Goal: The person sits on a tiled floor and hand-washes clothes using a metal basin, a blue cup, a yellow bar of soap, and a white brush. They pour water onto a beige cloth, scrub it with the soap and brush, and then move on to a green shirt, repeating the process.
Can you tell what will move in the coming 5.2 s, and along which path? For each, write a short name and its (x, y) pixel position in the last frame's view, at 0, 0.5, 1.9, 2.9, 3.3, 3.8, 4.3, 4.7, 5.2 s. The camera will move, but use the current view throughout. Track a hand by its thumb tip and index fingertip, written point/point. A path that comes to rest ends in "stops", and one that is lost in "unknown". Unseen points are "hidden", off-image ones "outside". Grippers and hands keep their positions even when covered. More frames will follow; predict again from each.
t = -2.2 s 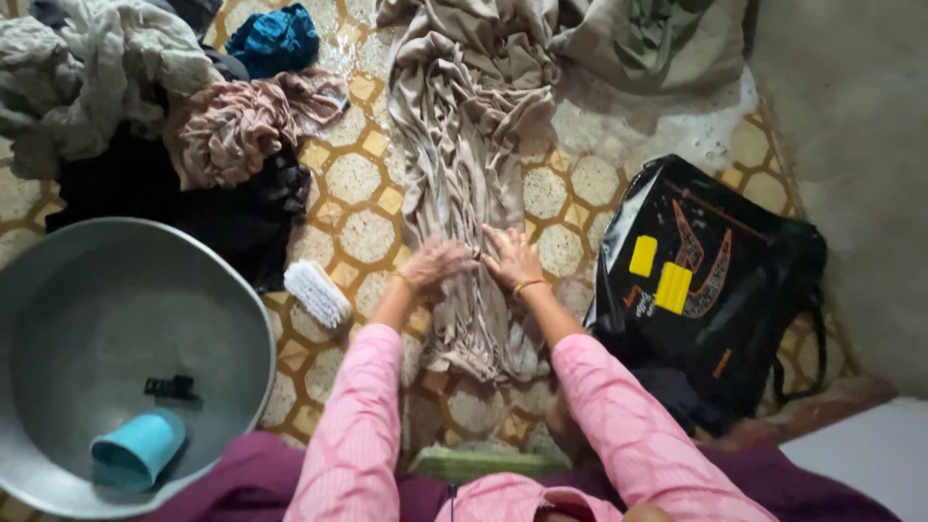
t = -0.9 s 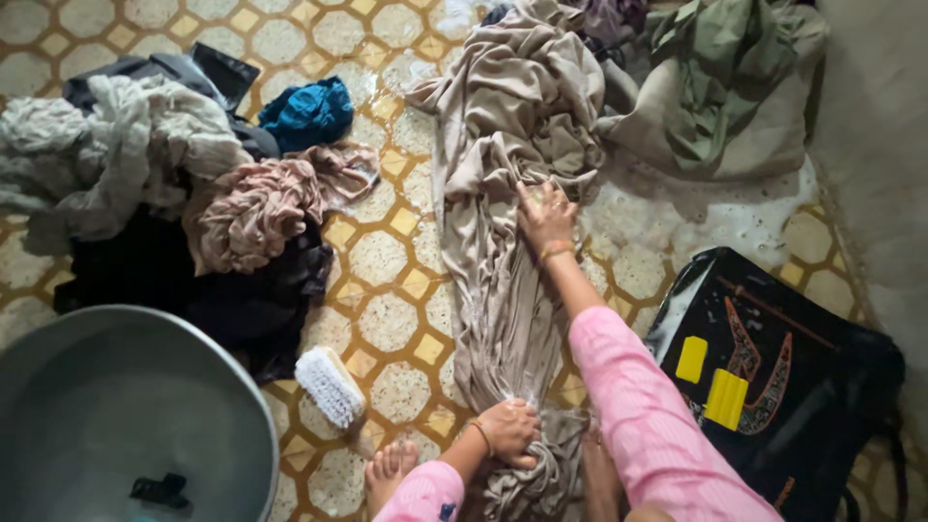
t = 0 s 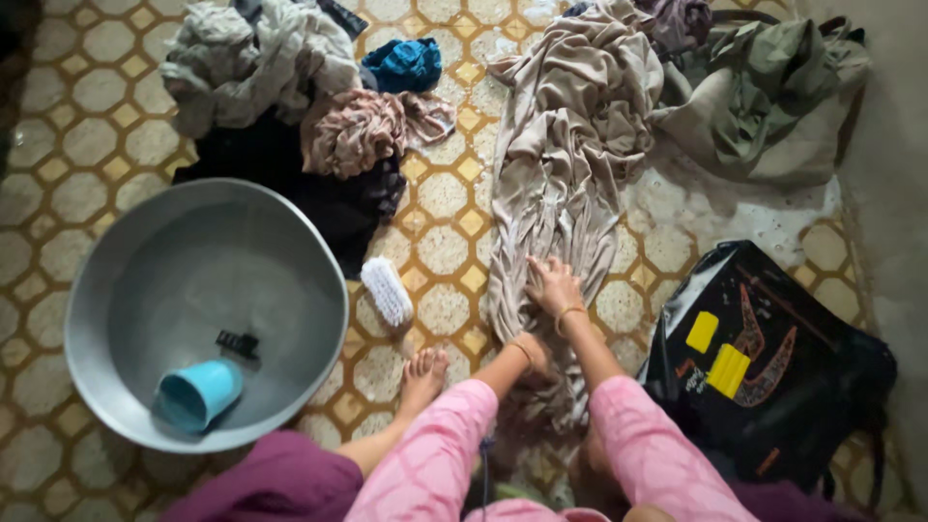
beige cloth: (558, 196) (621, 346) stops
pale yellow oval soap bar: (545, 248) (518, 297) (527, 300) (543, 315) (551, 323) stops
blue plastic cup: (200, 394) (200, 394) (246, 278) (584, 340) (573, 276) (602, 245) (657, 219) (606, 222) (586, 231)
left hand: (560, 387)/(548, 369) (355, 215)/(349, 216) (284, 272)/(281, 276) (576, 320)/(581, 304) (555, 280)/(551, 273) (532, 218)/(540, 207) (597, 195)/(589, 196) (564, 178)/(581, 172) (578, 205)/(551, 149)
right hand: (526, 290)/(529, 258) (506, 304)/(519, 266) (517, 308)/(526, 288) (573, 277)/(560, 270) (599, 233)/(569, 254) (606, 227)/(615, 228) (671, 198)/(681, 206) (635, 209)/(621, 222) (588, 201)/(577, 195)

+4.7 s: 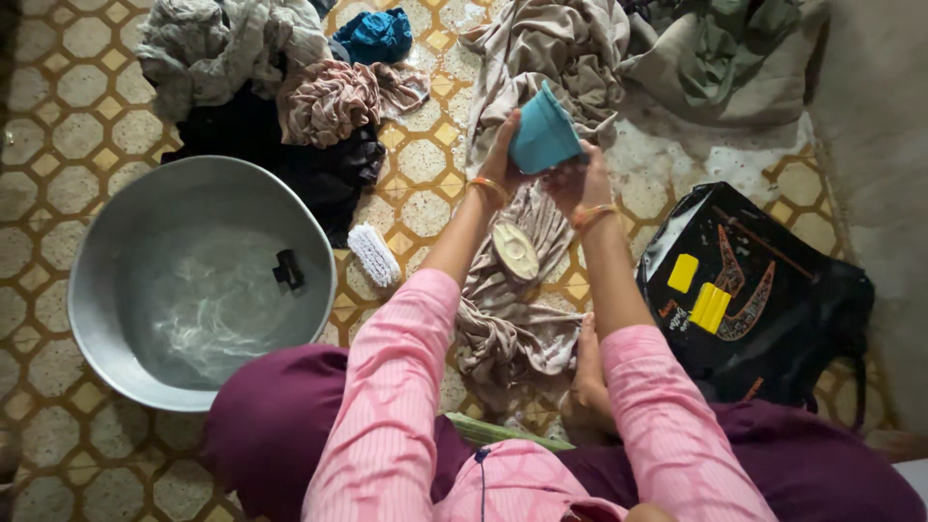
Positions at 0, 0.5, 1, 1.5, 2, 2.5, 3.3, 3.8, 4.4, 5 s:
beige cloth: (539, 200) (539, 200) (539, 200) (536, 116) (538, 112) (534, 120) (545, 113) (536, 112) (526, 82) (542, 107)
pale yellow oval soap bar: (515, 249) (515, 249) (506, 229) (551, 191) (600, 95) (569, 90) hidden hidden (571, 108) (534, 199)
blue plastic cup: (544, 133) (518, 133) (183, 218) (183, 218) (183, 218) (183, 218) (183, 218) (183, 218) hidden hidden
left hand: (515, 115)/(534, 113) (531, 140)/(501, 91) (363, 183)/(331, 146) (521, 280)/(528, 252) (508, 311)/(498, 304) (517, 312)/(505, 308) (531, 310)/(518, 309) (537, 308)/(522, 308) (488, 237)/(513, 223) (532, 299)/(536, 288)
right hand: (587, 142)/(576, 157) (549, 148)/(538, 144) (487, 264)/(498, 221) (527, 221)/(533, 193) (568, 135)/(578, 113) (548, 128)/(554, 101) (483, 236)/(473, 223) (476, 184)/(474, 167) (559, 145)/(573, 114) (525, 246)/(520, 221)

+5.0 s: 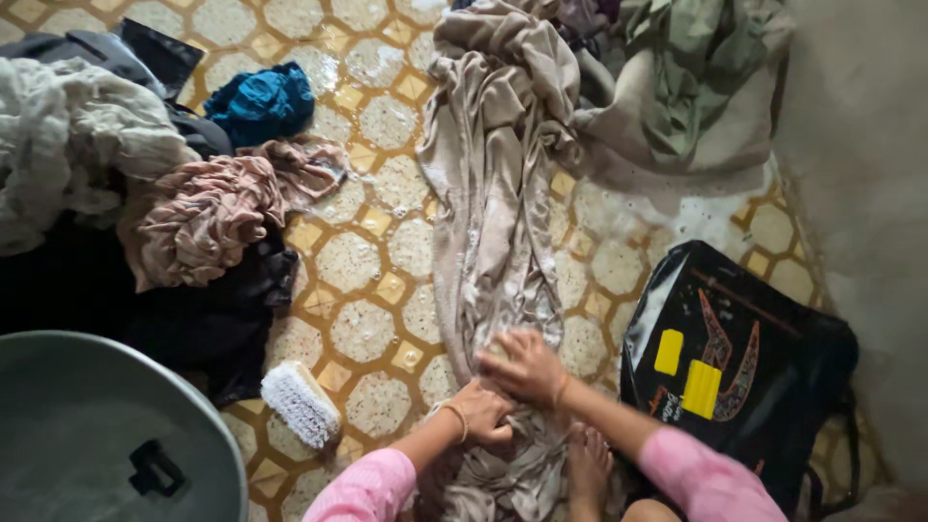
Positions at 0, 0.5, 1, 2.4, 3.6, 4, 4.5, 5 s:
beige cloth: (500, 239) (510, 237) (508, 244) (483, 259) (502, 260) (492, 268) (502, 267) (502, 262)
pale yellow oval soap bar: (503, 348) hidden hidden (538, 183) hidden (554, 222) (515, 227) (464, 273)
left hand: (511, 436)/(512, 414) (521, 447)/(508, 430) (529, 440)/(511, 427) (530, 443)/(509, 437) (532, 366)/(520, 360) (507, 473)/(493, 446) (512, 473)/(498, 446) (518, 469)/(500, 444)
right hand: (494, 372)/(485, 347) (469, 388)/(458, 370) (454, 374)/(444, 361) (511, 198)/(513, 169) (523, 297)/(524, 279) (526, 237)/(532, 219) (495, 246)/(491, 228) (453, 299)/(439, 287)

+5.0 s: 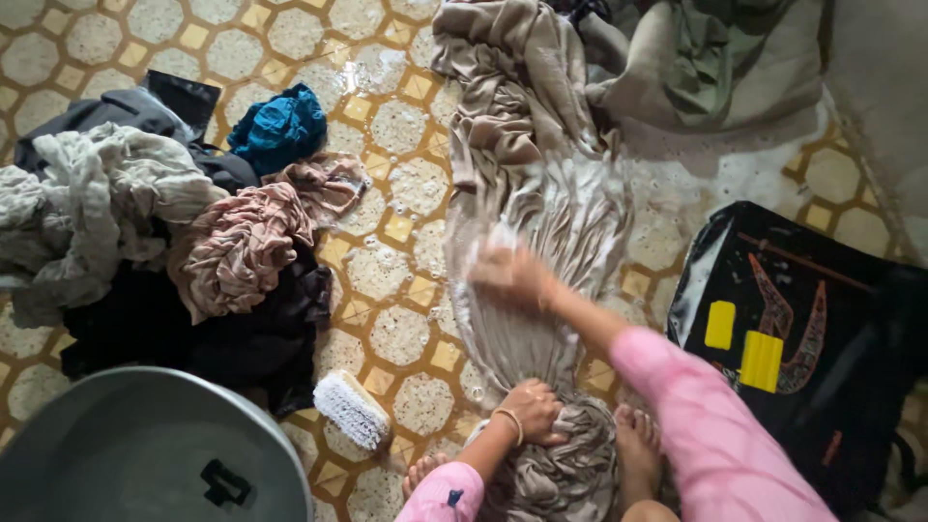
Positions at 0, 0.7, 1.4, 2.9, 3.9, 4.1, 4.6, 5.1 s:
beige cloth: (534, 239) (530, 233) (537, 239) (545, 249) (540, 257) (541, 275) (546, 263) (531, 285)
pale yellow oval soap bar: (493, 255) (471, 189) (555, 198) (603, 246) (603, 247) (603, 248) (605, 243) (560, 324)
left hand: (565, 444)/(545, 419) (566, 441)/(547, 418) (568, 436)/(552, 411) (573, 297)/(562, 296) (571, 321)/(561, 316) (585, 386)/(568, 334) (568, 322)/(564, 320) (559, 389)/(546, 388)
right hand: (485, 282)/(469, 272) (452, 199)/(455, 173) (535, 208)/(550, 177) (585, 247)/(607, 221) (585, 248)/(607, 221) (585, 248)/(607, 221) (585, 245)/(607, 218) (544, 341)/(549, 307)

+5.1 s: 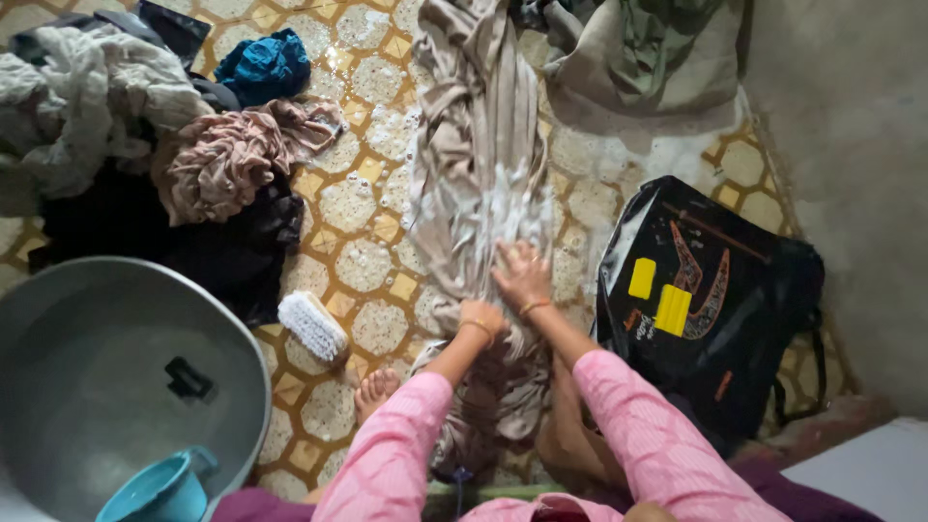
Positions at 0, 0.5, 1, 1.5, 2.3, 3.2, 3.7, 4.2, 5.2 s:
beige cloth: (486, 225) (470, 251) (466, 211) (470, 183) (468, 200) (471, 190) (482, 183) (476, 224) (468, 313)
pale yellow oval soap bar: (509, 258) (509, 271) (486, 253) (462, 255) (429, 125) (576, 175) (592, 187) (590, 181) (579, 200)
left hand: (505, 323)/(494, 325) (435, 311)/(443, 273) (506, 352)/(496, 349) (509, 349)/(505, 347) (520, 349)/(508, 347) (525, 322)/(520, 293) (471, 144)/(460, 97) (488, 260)/(471, 254) (475, 274)/(459, 267)
right hand: (494, 273)/(500, 243) (497, 282)/(501, 251) (487, 284)/(467, 267) (459, 278)/(440, 263) (421, 147)/(405, 123) (556, 173)/(574, 153) (575, 193)/(594, 172) (565, 180)/(585, 169) (496, 237)/(504, 230)

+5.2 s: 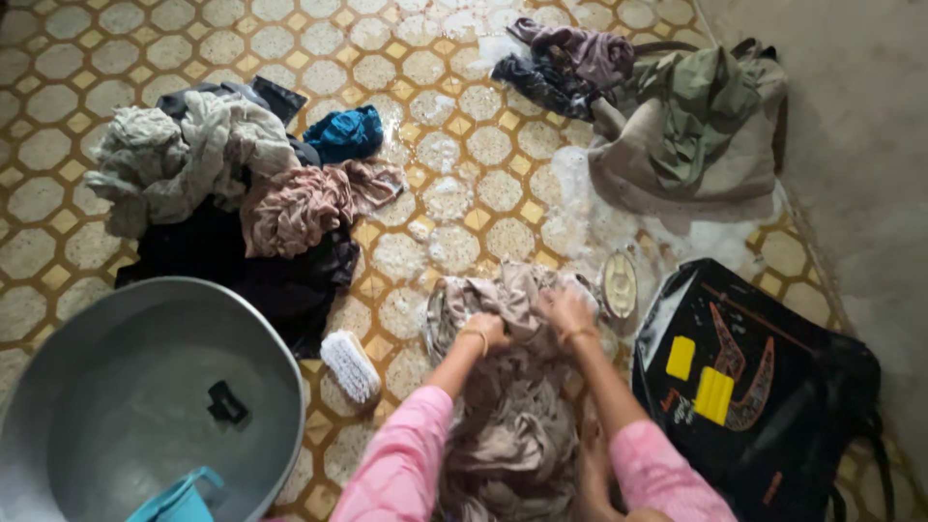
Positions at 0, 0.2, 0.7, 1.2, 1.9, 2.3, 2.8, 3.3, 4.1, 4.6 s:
beige cloth: (508, 377) (503, 389) (504, 390) (512, 388) (512, 432) (509, 428) (510, 385) (508, 421) (508, 361) (497, 333)
left hand: (517, 338)/(501, 330) (506, 296)/(496, 293) (516, 345)/(506, 343) (527, 277)/(514, 290) (507, 368)/(471, 311) (515, 386)/(510, 361) (509, 333)/(500, 337) (500, 335)/(478, 317) (473, 294)/(479, 279) (472, 408)/(485, 394)
right hand: (539, 303)/(547, 297) (534, 284)/(549, 281) (519, 342)/(525, 338) (534, 273)/(541, 287) (531, 337)/(541, 333) (518, 376)/(519, 365) (517, 320)/(536, 312) (537, 334)/(563, 335) (574, 300)/(562, 286) (535, 436)/(536, 432)

